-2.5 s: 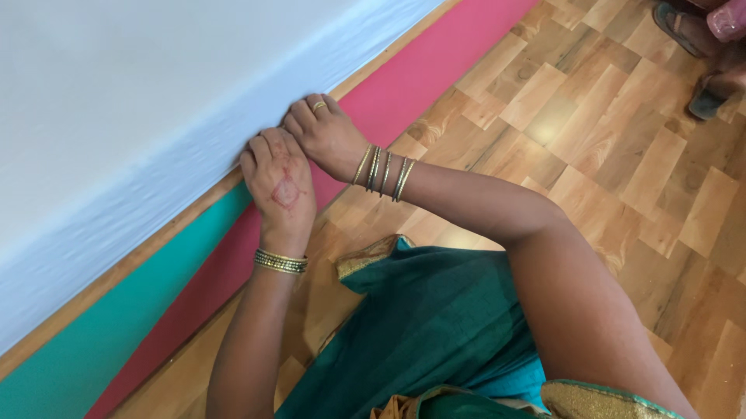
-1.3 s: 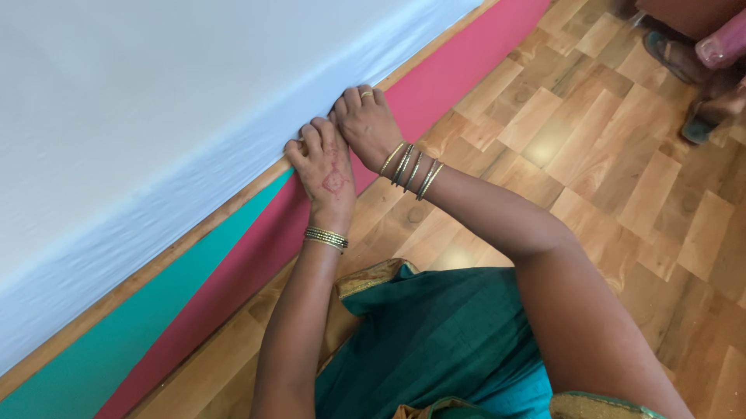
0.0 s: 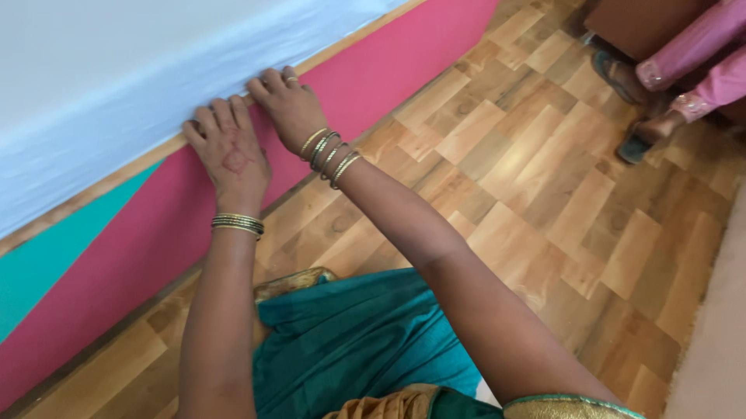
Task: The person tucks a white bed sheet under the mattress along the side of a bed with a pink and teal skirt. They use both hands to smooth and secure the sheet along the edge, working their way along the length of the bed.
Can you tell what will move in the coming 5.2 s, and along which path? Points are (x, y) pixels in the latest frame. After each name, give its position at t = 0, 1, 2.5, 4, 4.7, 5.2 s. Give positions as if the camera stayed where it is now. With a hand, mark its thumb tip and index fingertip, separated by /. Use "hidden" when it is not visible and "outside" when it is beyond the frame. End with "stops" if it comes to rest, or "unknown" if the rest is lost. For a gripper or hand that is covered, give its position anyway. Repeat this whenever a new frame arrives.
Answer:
white bed sheet: (134, 76) (158, 44) (184, 46) (210, 21) (172, 36) (149, 58)
left hand: (255, 147)/(234, 100) (290, 89)/(278, 73) (361, 61)/(358, 37) (394, 81)/(395, 14) (282, 90)/(277, 82) (283, 125)/(271, 79)
right hand: (271, 105)/(253, 81) (296, 96)/(292, 61) (372, 54)/(367, 25) (396, 53)/(394, 7) (285, 85)/(280, 72) (299, 130)/(285, 62)

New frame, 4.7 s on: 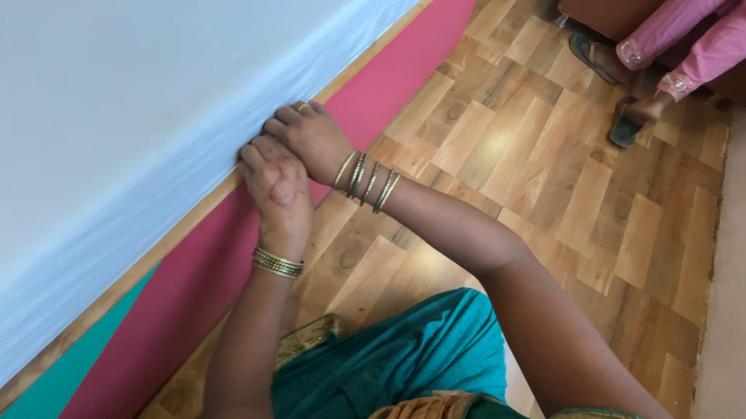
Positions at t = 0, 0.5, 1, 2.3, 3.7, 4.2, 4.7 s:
white bed sheet: (146, 116) (124, 150) (40, 193) outside outside outside outside
left hand: (277, 152)/(270, 145) (285, 193)/(266, 149) (188, 257)/(157, 232) (51, 373)/(15, 357) outside (83, 364)/(42, 379) (182, 305)/(127, 279)
right hand: (278, 145)/(271, 131) (299, 188)/(277, 124) (191, 242)/(169, 220) (87, 351)/(50, 326) (147, 322)/(89, 314) (159, 303)/(125, 270) (259, 200)/(237, 170)

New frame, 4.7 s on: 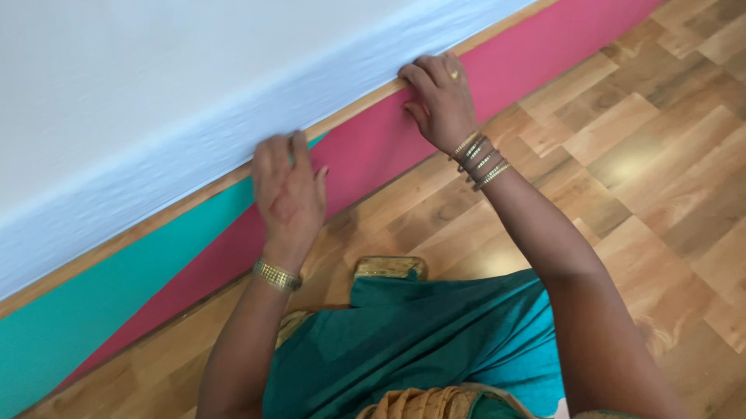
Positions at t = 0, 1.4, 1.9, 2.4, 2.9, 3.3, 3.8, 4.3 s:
white bed sheet: (175, 95) (302, 28) (332, 12) (357, 10) (315, 23) (276, 43) (217, 58) (189, 80)
left hand: (327, 173)/(300, 134) (476, 53)/(467, 29) (498, 74)/(497, 25) (526, 30)/(525, 9) (439, 107)/(428, 62) (431, 87)/(421, 63) (328, 163)/(309, 122) (307, 156)/(296, 129)
right hand: (403, 111)/(397, 73) (483, 50)/(486, 20) (540, 33)/outside (541, 25)/outside (445, 76)/(447, 52) (440, 69)/(445, 54) (337, 142)/(330, 112) (329, 142)/(327, 107)

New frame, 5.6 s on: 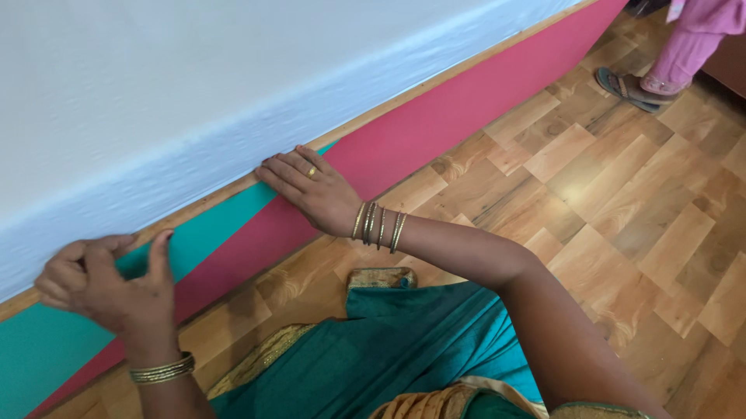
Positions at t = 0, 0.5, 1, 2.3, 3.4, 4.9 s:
white bed sheet: (192, 99) (166, 114) (162, 101) (219, 98) (215, 105) (184, 102)
left hand: (165, 241)/(135, 255) (123, 246)/(124, 235) (188, 235)/(178, 222) (348, 152)/(342, 126) (238, 223)/(205, 199) (192, 249)/(163, 232)
right hand: (289, 198)/(255, 169) (153, 253)/(126, 235) (264, 216)/(227, 194) (358, 146)/(356, 110) (404, 122)/(414, 84) (282, 206)/(245, 179)

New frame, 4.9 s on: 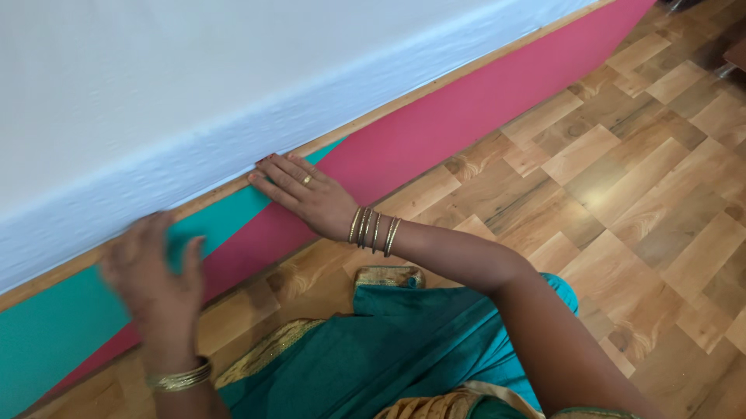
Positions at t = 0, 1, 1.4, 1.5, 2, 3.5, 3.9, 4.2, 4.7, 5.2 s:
white bed sheet: (196, 95) (170, 99) (178, 95) (176, 98) (188, 114) (230, 97) (224, 99) (213, 116) (208, 111) (134, 137)
left hand: (199, 238)/(172, 221) (157, 260)/(122, 245) (137, 273)/(90, 274) (135, 271)/(88, 271) (186, 251)/(142, 241) (326, 162)/(323, 138) (326, 165)/(323, 137) (315, 195)/(294, 155) (358, 146)/(346, 129) (206, 238)/(191, 205)
right hand: (289, 200)/(253, 172) (208, 238)/(159, 224) (191, 222)/(180, 207) (185, 219)/(183, 211) (255, 220)/(202, 206) (344, 152)/(335, 128) (351, 166)/(339, 128) (375, 149)/(372, 111) (377, 136)/(374, 113) (288, 215)/(275, 161)

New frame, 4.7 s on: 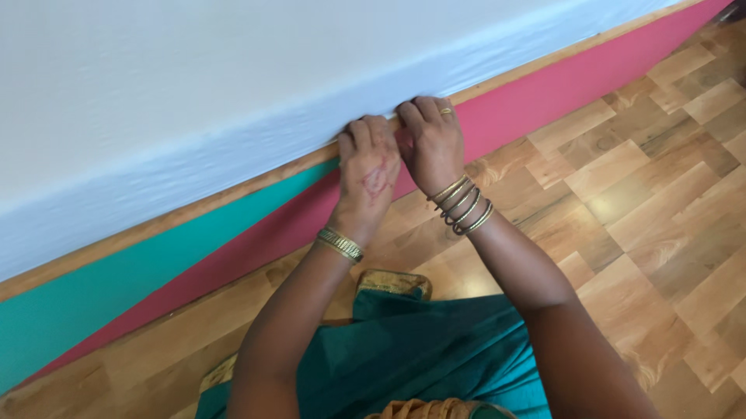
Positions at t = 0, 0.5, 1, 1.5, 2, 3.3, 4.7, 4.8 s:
white bed sheet: (216, 91) (127, 118) (20, 151) outside outside outside outside outside
left hand: (381, 145)/(369, 124) (205, 238)/(189, 202) (50, 286)/(26, 255) (61, 304)/(34, 261) outside outside outside outside
right hand: (403, 135)/(403, 110) (297, 214)/(288, 155) (110, 272)/(90, 245) (111, 276)/(89, 240) outside outside outside outside

